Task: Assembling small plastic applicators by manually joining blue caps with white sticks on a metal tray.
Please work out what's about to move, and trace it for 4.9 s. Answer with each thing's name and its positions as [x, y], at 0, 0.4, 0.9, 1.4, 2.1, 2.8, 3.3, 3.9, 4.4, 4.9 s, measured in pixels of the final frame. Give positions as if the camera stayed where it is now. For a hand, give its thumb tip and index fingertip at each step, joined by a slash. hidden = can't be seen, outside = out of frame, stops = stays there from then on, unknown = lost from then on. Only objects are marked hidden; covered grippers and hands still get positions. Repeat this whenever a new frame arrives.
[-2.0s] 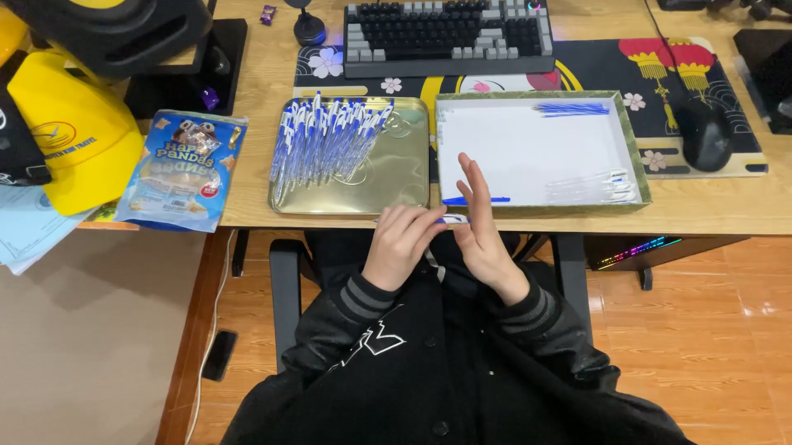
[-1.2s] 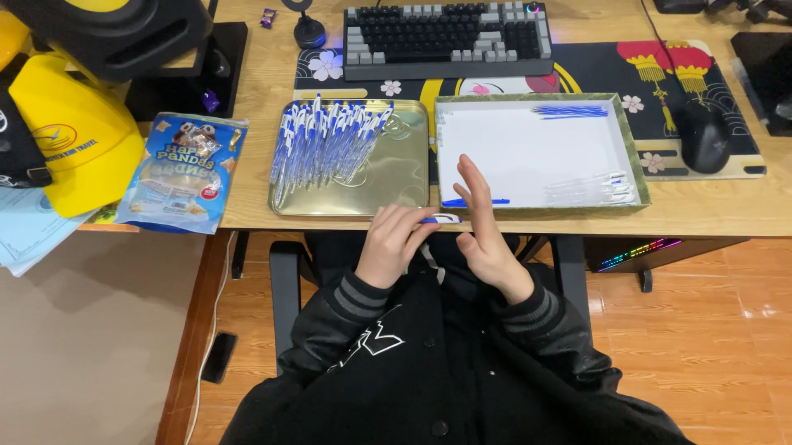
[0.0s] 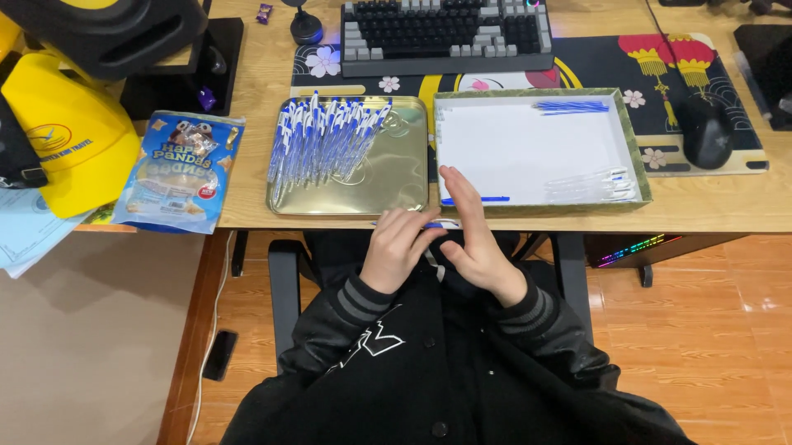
blue and white pen: [431, 225] [430, 221] [433, 223] [433, 224] [433, 224] [285, 126] hidden hidden hidden hidden
clear pen barrel with white clip: hidden hidden hidden hidden hidden hidden hidden [600, 174] [541, 158] [389, 159]
left hand: [444, 229]/[439, 212] [436, 225]/[429, 212] [439, 227]/[432, 216] [445, 230]/[436, 211] [444, 229]/[437, 214] [297, 143]/[290, 125] [321, 143]/[321, 131] [347, 163]/[352, 150] [420, 187]/[427, 166] [381, 185]/[378, 174]
right hand: [443, 250]/[447, 178] [470, 231]/[480, 162] [473, 231]/[486, 163] [447, 243]/[452, 172] [463, 231]/[472, 164] [468, 203]/[479, 154] [573, 164]/[568, 166] [579, 175]/[570, 172] [537, 162]/[545, 149] [453, 151]/[446, 132]

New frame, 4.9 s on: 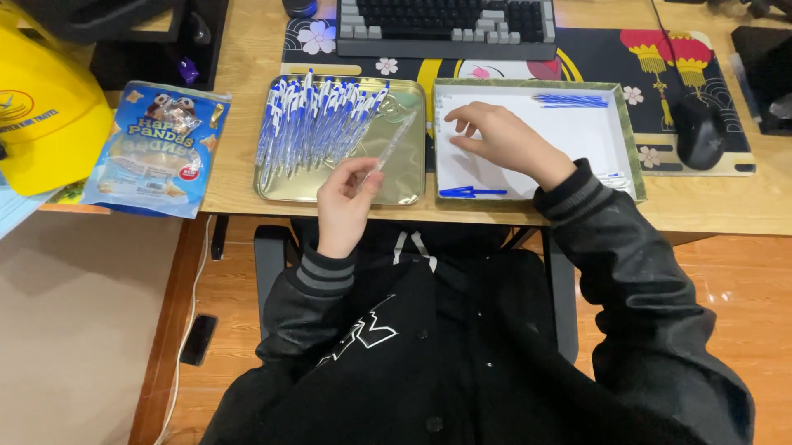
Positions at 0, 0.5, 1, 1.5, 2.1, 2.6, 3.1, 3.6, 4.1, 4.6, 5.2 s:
clear pen barrel with white clip: [391, 146] [394, 144] [392, 139] [379, 139] [413, 204] [426, 215] [424, 217] [418, 218] [423, 214] [407, 206] [380, 199]
left hand: [382, 173]/[379, 161] [383, 178]/[379, 165] [379, 176]/[379, 161] [365, 171]/[363, 161] [424, 205]/[433, 193] [438, 215]/[446, 196] [436, 215]/[443, 196] [434, 219]/[441, 197] [435, 217]/[447, 198] [417, 204]/[421, 191] [382, 188]/[383, 177]
right hand: [456, 140]/[449, 120] [440, 128]/[449, 121] [455, 113]/[445, 113] [449, 122]/[458, 130] [456, 181]/[446, 172] [446, 215]/[442, 205] [438, 214]/[440, 206] [551, 135]/[546, 124] [679, 127]/[701, 108] [609, 102]/[605, 100] [565, 109]/[574, 111]

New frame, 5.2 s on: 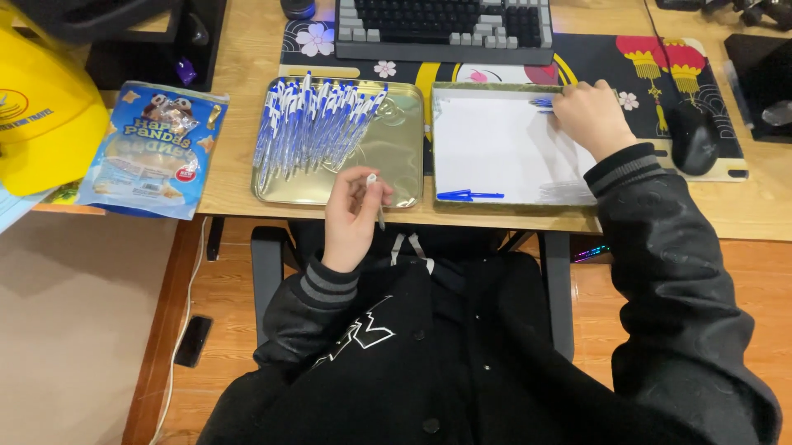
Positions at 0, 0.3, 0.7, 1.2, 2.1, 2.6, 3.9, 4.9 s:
clear pen barrel with white clip: [375, 198] [399, 199] [415, 219] [415, 220] [410, 219] [406, 217] [400, 217] [410, 222]
blue ink refill: hidden [549, 82] [549, 182] [482, 188] [457, 197] hidden hidden hidden
blue pen plunger cap: hidden hidden hidden hidden hidden [462, 193] [472, 173] [442, 213]
left hand: [378, 186]/[378, 176] [409, 199]/[413, 185] [435, 222]/[437, 205] [433, 218]/[441, 197] [430, 216]/[433, 204] [430, 214]/[435, 204] [419, 210]/[428, 203] [433, 220]/[436, 210]
right hand: [560, 109]/[568, 111] [557, 93]/[549, 82] [529, 170]/[533, 162] [463, 197]/[469, 180] [443, 205]/[442, 204] [453, 179]/[451, 171] [467, 180]/[460, 164] [454, 209]/[454, 198]

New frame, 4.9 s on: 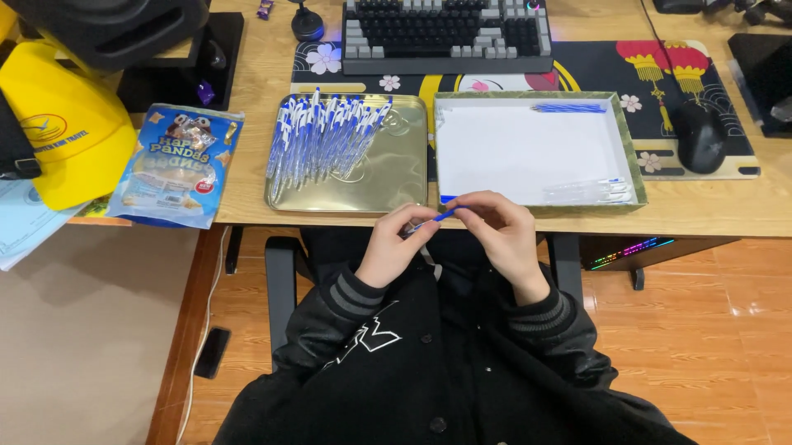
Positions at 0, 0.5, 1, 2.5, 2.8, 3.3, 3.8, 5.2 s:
clear pen barrel with white clip: [415, 226] [415, 226] [416, 224] [420, 224] [423, 223] [423, 207] [425, 204] [402, 183]
left hand: [438, 224]/[440, 214] [436, 222]/[439, 212] [437, 223]/[437, 211] [440, 227]/[434, 199] [445, 228]/[437, 200] [427, 214]/[432, 200] [424, 209]/[427, 193] [398, 192]/[399, 184]
right hand: [455, 211]/[455, 201] [452, 214]/[448, 204] [453, 212]/[451, 201] [439, 222]/[438, 217] [442, 223]/[440, 219] [457, 204]/[452, 198] [454, 211]/[444, 191] [498, 202]/[512, 150]

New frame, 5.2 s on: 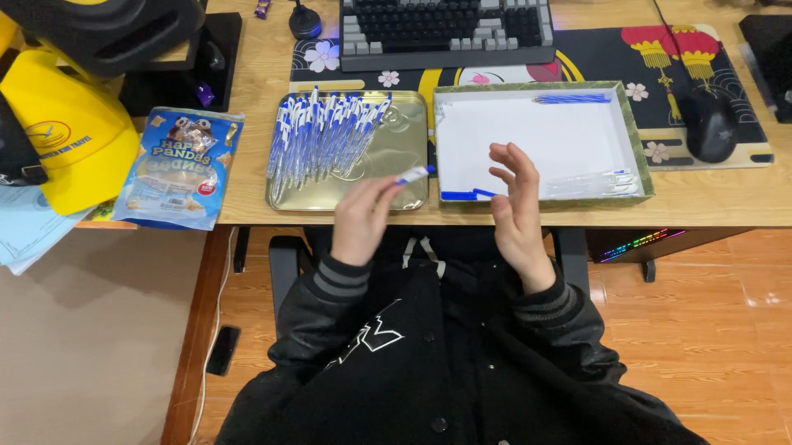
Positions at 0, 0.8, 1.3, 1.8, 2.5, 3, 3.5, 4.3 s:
blue and white pen: hidden [258, 122] [259, 131] [259, 131] [260, 124] [249, 131] [278, 138] hidden
clear pen barrel with white clip: [401, 180] [252, 125] [244, 132] [277, 138] hidden hidden hidden hidden
left hand: [398, 190]/[398, 182] [282, 138]/[280, 129] [252, 152]/[245, 142] [278, 147]/[276, 133] [266, 133]/[269, 127] [251, 146]/[247, 139] [276, 137]/[271, 128] [312, 149]/[317, 138]
right hand: [497, 198]/[511, 145] [565, 159]/[566, 130] [552, 162]/[550, 137] [540, 165]/[537, 143] [535, 165]/[530, 148] [533, 166]/[528, 147] [532, 166]/[528, 149] [570, 171]/[577, 170]

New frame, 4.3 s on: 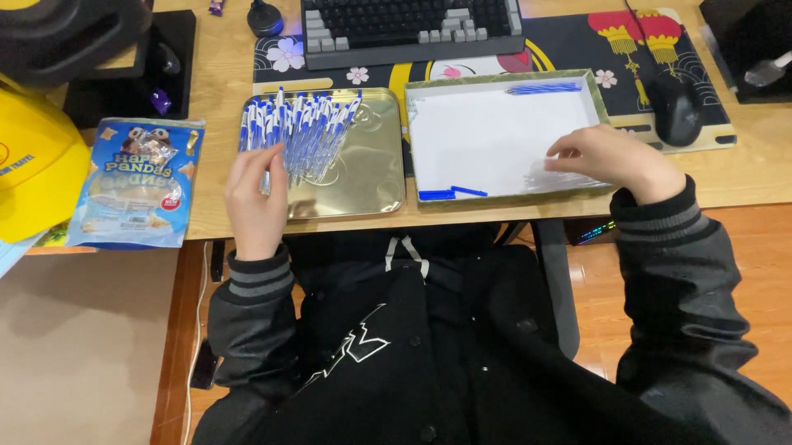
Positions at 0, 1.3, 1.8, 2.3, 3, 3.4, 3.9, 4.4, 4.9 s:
clear pen barrel with white clip: [567, 173] [422, 164] [379, 182] [358, 231] [381, 213] stops
left hand: [277, 159]/[282, 146] [382, 182]/[390, 166] [348, 176]/[356, 174] [338, 189]/[353, 189] [389, 211]/[399, 200] [389, 211]/[398, 196] [381, 206]/[395, 195] [389, 210]/[400, 202] [388, 211]/[397, 203]
right hand: [545, 165]/[551, 163] [499, 129]/[488, 105] [427, 131]/[422, 128] [424, 128]/[424, 126] [399, 214]/[390, 209] [393, 207]/[386, 201] [438, 153]/[433, 145] [550, 104]/[552, 102] [533, 90]/[524, 59]

